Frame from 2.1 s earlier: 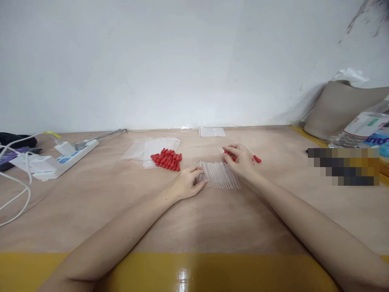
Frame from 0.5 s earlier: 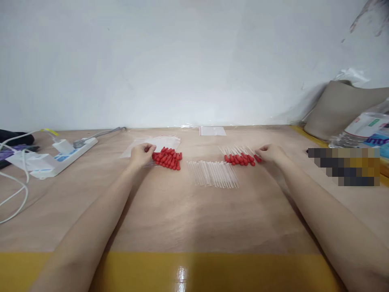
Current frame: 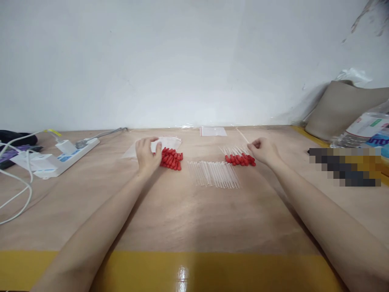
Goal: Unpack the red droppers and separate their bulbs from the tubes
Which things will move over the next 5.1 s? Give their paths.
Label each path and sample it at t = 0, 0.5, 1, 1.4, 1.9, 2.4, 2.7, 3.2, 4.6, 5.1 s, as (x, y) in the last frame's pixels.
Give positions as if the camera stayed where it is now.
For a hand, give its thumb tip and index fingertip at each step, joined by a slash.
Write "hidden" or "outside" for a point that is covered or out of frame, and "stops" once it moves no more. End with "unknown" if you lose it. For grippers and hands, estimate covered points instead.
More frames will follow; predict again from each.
red dropper bulb: (253, 146) (212, 168) (211, 173) (209, 172) (224, 152) (222, 155) (232, 151) (241, 166) hidden hidden
clear dropper tube: (243, 135) (203, 165) (200, 172) (199, 171) (191, 162) (196, 166) hidden hidden hidden hidden
red dropper bulb: hidden hidden hidden hidden hidden (252, 160) hidden hidden (223, 160) (213, 176)
clear dropper tube: hidden hidden hidden hidden hidden hidden hidden hidden (207, 157) (201, 174)
left hand: (161, 145)/(159, 140) (198, 171)/(204, 169) (198, 173)/(200, 173) (198, 170)/(196, 178) (188, 164)/(193, 167) (195, 171)/(198, 171) (205, 180)/(204, 173) (199, 184)/(205, 174) (186, 171)/(192, 161) (202, 177)/(205, 174)
right hand: (248, 147)/(250, 149) (208, 170)/(208, 176) (205, 174)/(211, 179) (213, 169)/(209, 171) (226, 156)/(221, 153) (224, 157)/(222, 157) (232, 153)/(232, 152) (242, 168)/(246, 170) (225, 161)/(221, 158) (211, 180)/(210, 173)

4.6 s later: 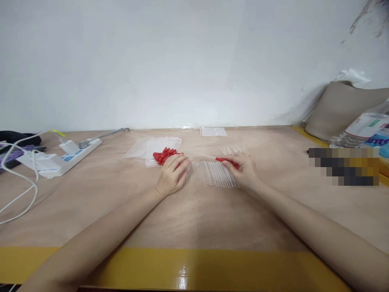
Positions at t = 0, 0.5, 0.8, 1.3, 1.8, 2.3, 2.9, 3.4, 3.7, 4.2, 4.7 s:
red dropper bulb: (222, 160) (213, 175) (211, 177) (228, 167) (246, 166) (241, 168) stops
clear dropper tube: (207, 157) (201, 174) (200, 177) (193, 167) (185, 168) (187, 174) hidden hidden hidden hidden hidden
red dropper bulb: hidden (253, 161) (253, 161) hidden hidden hidden (249, 159) (231, 164) (218, 168) (214, 176) (213, 178)
clear dropper tube: hidden hidden hidden hidden hidden hidden (238, 151) (218, 158) (204, 163) (203, 174) (203, 178)
left hand: (187, 170)/(193, 161) (203, 176)/(206, 174) (202, 176)/(202, 176) (188, 168)/(190, 168) (183, 169)/(186, 168) (192, 181)/(192, 173) (185, 181)/(190, 171) (187, 174)/(193, 167) (194, 170)/(198, 161) (203, 177)/(206, 177) (203, 180)/(205, 179)
right hand: (225, 161)/(221, 158) (211, 179)/(210, 173) (208, 179)/(209, 179) (228, 167)/(226, 166) (246, 169)/(249, 166) (239, 165)/(239, 170) (243, 159)/(243, 157) unknown

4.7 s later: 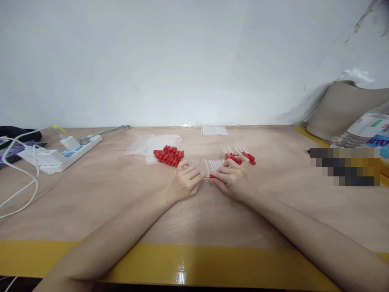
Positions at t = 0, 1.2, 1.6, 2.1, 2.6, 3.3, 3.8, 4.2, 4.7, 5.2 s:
red dropper bulb: (213, 176) (235, 163) (252, 158) (247, 167) stops
clear dropper tube: (202, 176) (197, 168) (185, 161) (185, 170) hidden hidden hidden hidden hidden hidden
red dropper bulb: hidden hidden hidden hidden (247, 155) (245, 154) (212, 172) (212, 175) stops
clear dropper tube: hidden hidden hidden hidden (239, 148) (235, 147) (201, 169) (202, 173) stops
left hand: (203, 178)/(205, 177) (198, 167)/(196, 179) (182, 163)/(188, 159) (187, 173)/(189, 170) (190, 177)/(189, 171) (184, 181)/(187, 172) (198, 174)/(202, 168) (204, 174)/(205, 174) (202, 176)/(204, 176) (202, 173)/(202, 177)
right hand: (212, 177)/(212, 177) (233, 164)/(230, 167) (250, 158)/(250, 153) (244, 165)/(247, 168) (248, 157)/(248, 159) (247, 154)/(245, 155) (218, 172)/(214, 172) (210, 178)/(208, 175) (211, 177)/(214, 180) (216, 175)/(212, 177)

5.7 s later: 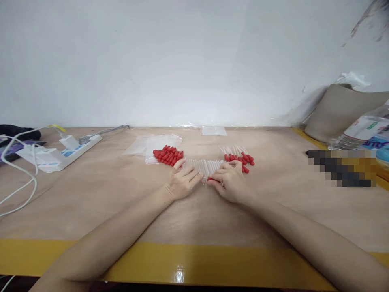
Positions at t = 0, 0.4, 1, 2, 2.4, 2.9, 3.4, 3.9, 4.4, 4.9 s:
red dropper bulb: (210, 179) (211, 175) (250, 153) (249, 166) hidden hidden hidden hidden hidden hidden
clear dropper tube: (201, 178) (202, 176) (186, 158) (188, 170) hidden hidden hidden hidden hidden hidden
red dropper bulb: hidden hidden hidden (246, 157) (245, 155) (239, 152) (208, 174) (210, 176) (209, 175) (211, 179)
clear dropper tube: hidden hidden hidden (239, 149) (237, 149) (230, 143) (197, 172) (200, 173) (200, 174) (201, 178)
left hand: (201, 176)/(201, 177) (200, 173)/(199, 181) (182, 163)/(188, 157) (193, 182)/(192, 170) (181, 186)/(189, 169) (188, 177)/(192, 163) (200, 173)/(202, 172) (201, 175)/(203, 175) (201, 172)/(199, 176) (199, 175)/(203, 177)
right hand: (209, 179)/(211, 184) (217, 175)/(210, 178) (249, 155)/(249, 151) (248, 163)/(252, 166) (245, 157)/(247, 156) (242, 154)/(241, 154) (213, 175)/(212, 174) (208, 177)/(207, 181) (214, 175)/(208, 178) (208, 180)/(214, 190)

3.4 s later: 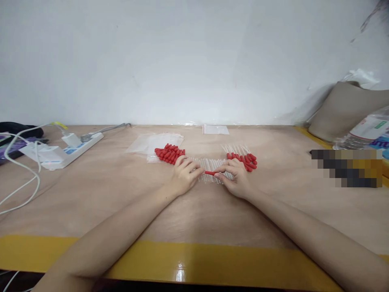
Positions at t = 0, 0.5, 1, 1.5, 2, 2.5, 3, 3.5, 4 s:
red dropper bulb: (211, 173) (213, 175) (212, 174) (213, 178) (214, 172) (251, 150) (251, 163) stops
clear dropper tube: (199, 170) (202, 172) (203, 172) (204, 177) (205, 171) (186, 155) (188, 167) hidden hidden
left hand: (202, 171)/(204, 171) (203, 174)/(206, 174) (204, 170)/(202, 175) (201, 174)/(205, 176) (200, 169)/(199, 175) (183, 160)/(189, 151) (190, 167)/(191, 165) (196, 177)/(195, 166) (191, 178)/(195, 167)
right hand: (216, 174)/(214, 173) (210, 176)/(209, 180) (217, 174)/(211, 177) (211, 179)/(217, 189) (220, 172)/(213, 174) (249, 154)/(247, 149) (250, 162)/(251, 161) (256, 154)/(258, 156) (252, 153)/(253, 155)

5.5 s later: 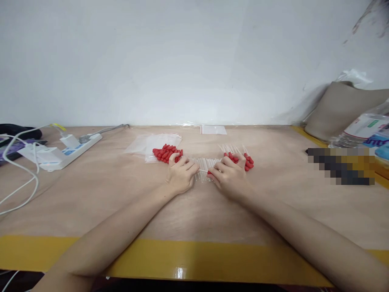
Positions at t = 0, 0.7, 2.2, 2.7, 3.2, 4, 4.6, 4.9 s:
red dropper bulb: (210, 173) (211, 176) (246, 162) (247, 164) (247, 164) hidden hidden hidden
clear dropper tube: (201, 170) (202, 174) (188, 166) hidden hidden hidden hidden hidden
dropper with red bulb: hidden hidden hidden (247, 155) (247, 155) (248, 154) (242, 152) (211, 171)
left hand: (196, 169)/(198, 170) (199, 172)/(200, 172) (189, 171)/(192, 171) (194, 175)/(193, 175) (197, 176)/(194, 173) (195, 173)/(195, 171) (194, 170)/(198, 161) (200, 169)/(206, 164)
right hand: (211, 172)/(212, 175) (208, 177)/(211, 182) (241, 165)/(245, 163) (251, 153)/(254, 157) (249, 153)/(250, 160) (244, 153)/(251, 159) (241, 152)/(242, 157) (214, 173)/(218, 175)

